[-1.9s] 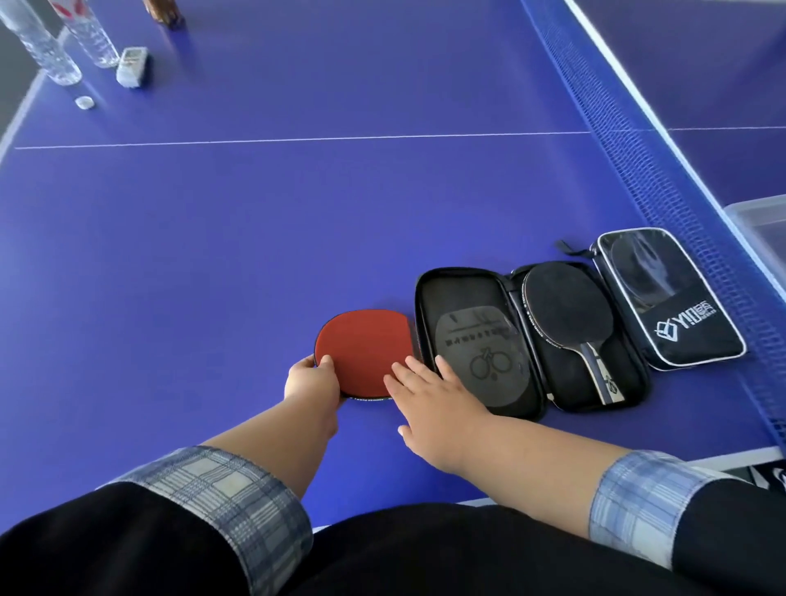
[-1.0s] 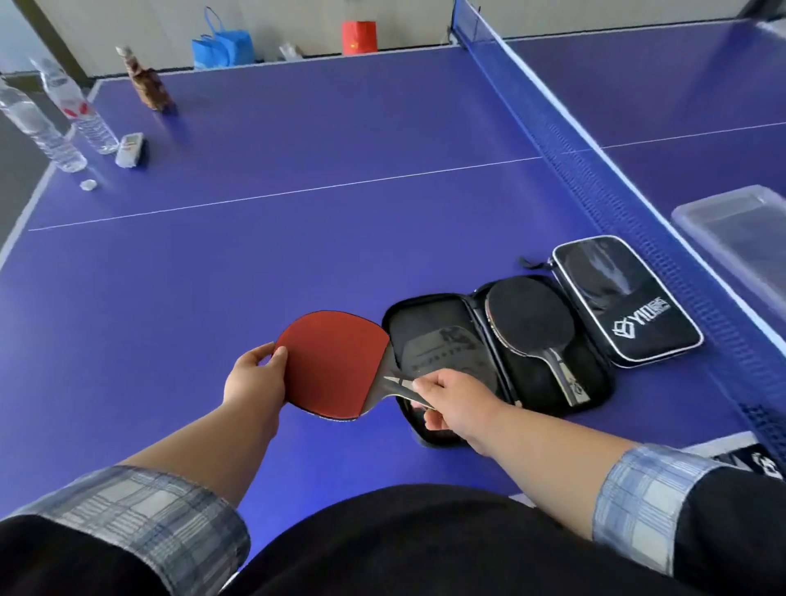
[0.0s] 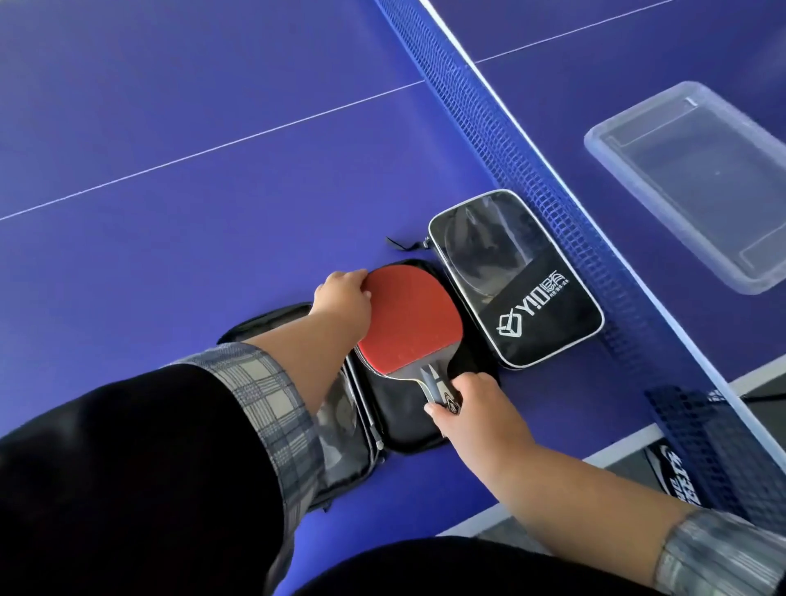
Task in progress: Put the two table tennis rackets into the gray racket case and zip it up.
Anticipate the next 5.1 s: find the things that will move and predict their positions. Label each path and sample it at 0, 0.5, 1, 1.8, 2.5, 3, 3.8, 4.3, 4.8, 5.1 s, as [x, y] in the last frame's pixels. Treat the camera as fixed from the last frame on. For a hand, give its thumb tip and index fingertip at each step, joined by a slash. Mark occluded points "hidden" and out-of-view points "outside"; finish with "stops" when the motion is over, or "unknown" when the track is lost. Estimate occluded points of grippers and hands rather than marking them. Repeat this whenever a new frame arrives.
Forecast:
red table tennis racket: [413, 328] [407, 328] [370, 340] [271, 375] hidden hidden hidden hidden hidden hidden
gray racket case: [368, 387] [354, 380] [322, 399] [209, 433] [250, 395] [282, 391] [281, 394] [284, 391] [288, 379] [289, 380]
left hand: [361, 290]/[364, 281] [255, 395]/[212, 385] [196, 477]/[192, 490] [70, 525]/[73, 519] [313, 420]/[304, 389] [298, 440]/[317, 404] [295, 452]/[318, 411] [296, 449]/[318, 408] [294, 464]/[325, 409] [302, 451]/[338, 415]
right hand: [430, 400]/[454, 399] [420, 401]/[446, 388] [394, 420]/[410, 405] [278, 450]/[314, 426] [317, 404]/[306, 420] [363, 402]/[364, 406] [244, 515]/[262, 511] [283, 533]/[260, 504] [323, 469]/[341, 474] [308, 468]/[346, 478]

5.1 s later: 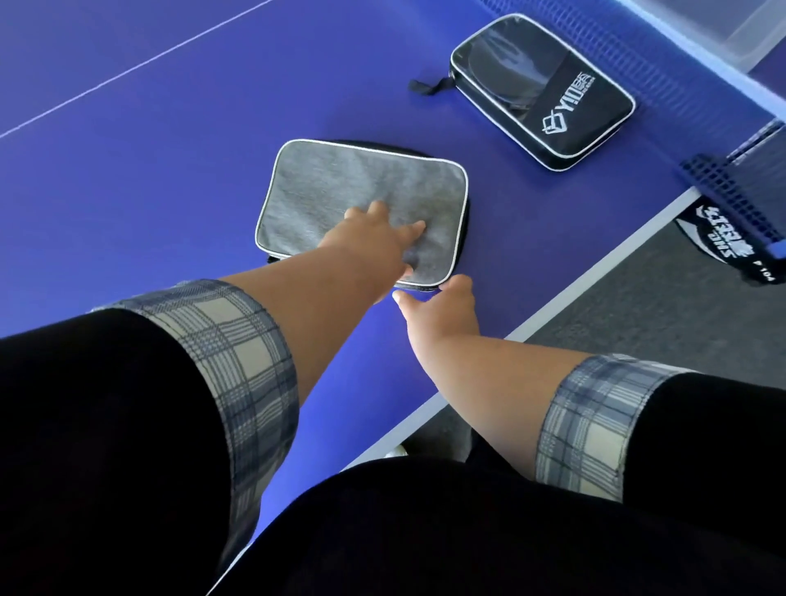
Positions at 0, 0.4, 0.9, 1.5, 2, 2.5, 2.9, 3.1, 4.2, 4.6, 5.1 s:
gray racket case: [364, 214] [365, 210] [368, 208] [369, 210] [370, 210] [372, 208] [371, 217] [375, 225] [377, 246] [379, 244] [376, 250]
left hand: [396, 269]/[420, 233] [437, 255]/[434, 193] [455, 250]/[449, 189] [449, 253]/[448, 192] [456, 232]/[440, 201] [470, 214]/[445, 174] [473, 249]/[456, 196] [478, 250]/[456, 195] [440, 322]/[435, 237] [449, 244]/[422, 214] [415, 223]/[384, 186]
right hand: [403, 289]/[438, 292] [430, 285]/[439, 300] [472, 307]/[443, 296] [472, 267]/[478, 282] [475, 210]/[478, 223] [474, 190]/[484, 208] [475, 200]/[487, 214] [471, 198]/[483, 214] [437, 190]/[439, 203] [415, 183]/[415, 186] [418, 183]/[411, 183]

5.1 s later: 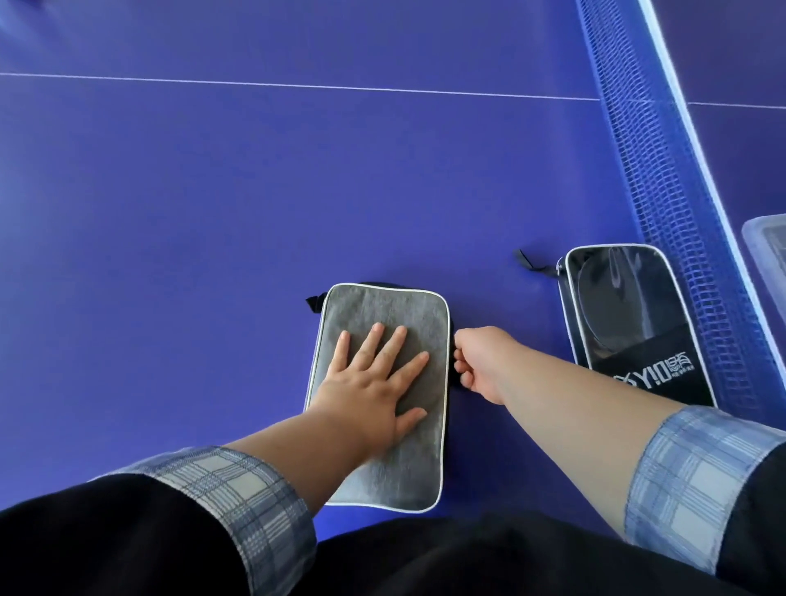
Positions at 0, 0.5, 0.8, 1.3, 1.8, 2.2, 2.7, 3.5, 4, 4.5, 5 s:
left hand: [426, 405]/[424, 344] [424, 404]/[424, 348] [422, 405]/[422, 347] [406, 350]/[410, 316] [385, 324]/[391, 303] [383, 334]/[395, 307] [371, 302]/[367, 289] [357, 278]/[374, 271] [364, 290]/[346, 296] [358, 284]/[345, 296] [368, 282]/[366, 289]
right hand: [460, 351]/[454, 349] [434, 278]/[427, 282] [414, 270]/[404, 273] [407, 265]/[388, 262] [384, 264]/[372, 269] [380, 265]/[367, 271] [382, 261]/[367, 267] [394, 286]/[391, 289] [386, 286]/[385, 294] [381, 282]/[381, 291] [391, 285]/[394, 295]

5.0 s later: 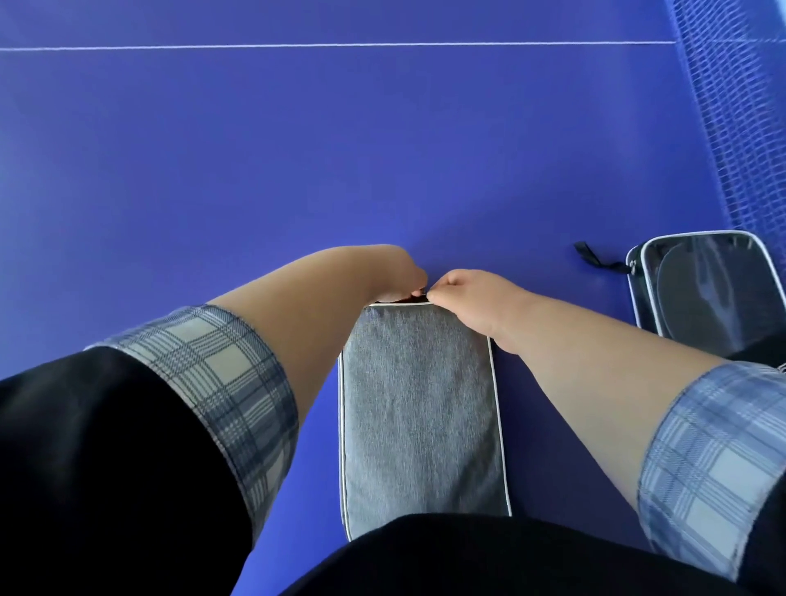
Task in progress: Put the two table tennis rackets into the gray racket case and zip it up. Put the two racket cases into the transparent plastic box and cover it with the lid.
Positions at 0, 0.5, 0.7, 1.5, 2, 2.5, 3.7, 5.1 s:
gray racket case: [421, 415] [420, 414] [419, 413] [420, 414] [421, 420] [424, 431] [573, 462] [764, 360]
left hand: [406, 288]/[401, 294] [379, 278]/[390, 265] [374, 280]/[384, 272] [369, 282]/[382, 261] [376, 292]/[399, 273] [369, 289]/[378, 277] [547, 448]/[492, 445] outside/[727, 255]
right hand: [434, 294]/[436, 303] [415, 288]/[421, 297] [416, 288]/[419, 296] [417, 290]/[423, 299] [418, 291]/[425, 301] [417, 294]/[424, 303] [663, 470]/[653, 451] outside/[773, 424]

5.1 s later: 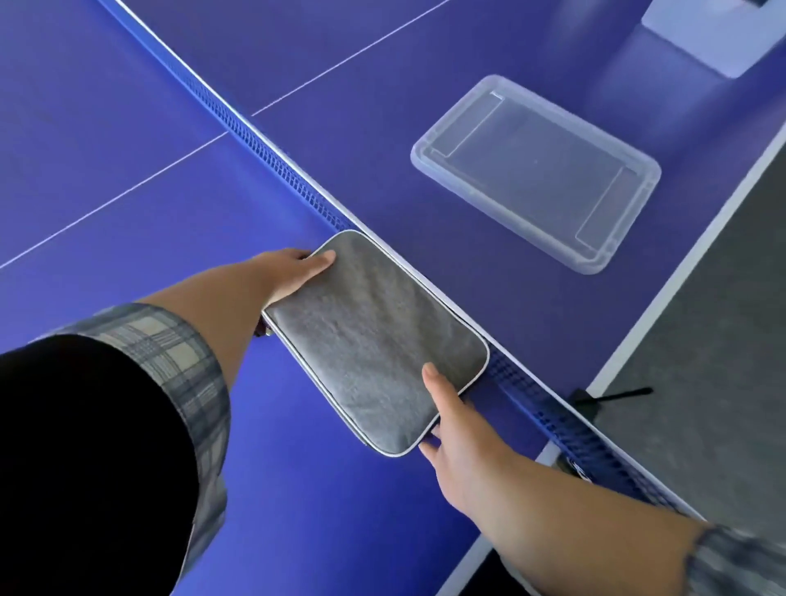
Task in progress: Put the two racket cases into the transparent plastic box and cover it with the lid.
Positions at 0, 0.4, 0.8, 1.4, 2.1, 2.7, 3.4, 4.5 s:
gray racket case: [375, 340] [348, 392] [343, 389] outside outside outside outside outside
left hand: [340, 249]/[325, 272] [265, 327]/[271, 361] [172, 355]/[202, 355] outside outside outside outside outside/[732, 5]
right hand: [429, 364]/[429, 372] [425, 384]/[422, 383] [503, 318]/[451, 332] unknown

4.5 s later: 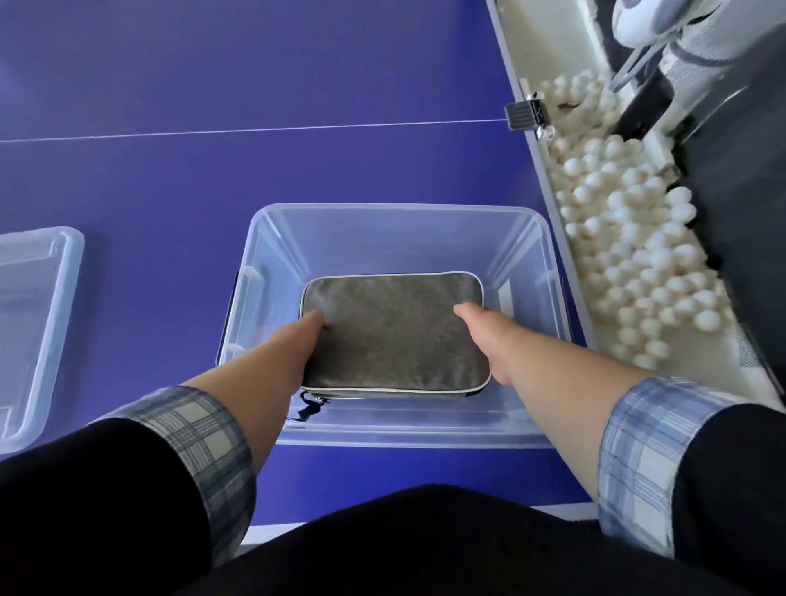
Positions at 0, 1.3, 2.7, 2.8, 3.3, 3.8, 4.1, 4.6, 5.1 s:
transparent plastic lid: [31, 332] [31, 332] [143, 220] [182, 234] [405, 303] [407, 299] [396, 307] [395, 307] [385, 311]
left hand: [324, 319]/[321, 334] outside outside/[22, 341] [10, 337]/[42, 351] [148, 283]/[142, 273] [218, 369]/[219, 362] [217, 383]/[228, 387] [278, 360]/[263, 294] [493, 353]/[483, 294]
right hand: [450, 305]/[448, 318] outside/[24, 396] [151, 305]/[148, 288] [226, 320]/[221, 298] [554, 348]/[544, 325] [562, 279]/[568, 252] [543, 292]/[551, 269] [540, 297]/[556, 278] [537, 306]/[539, 324]

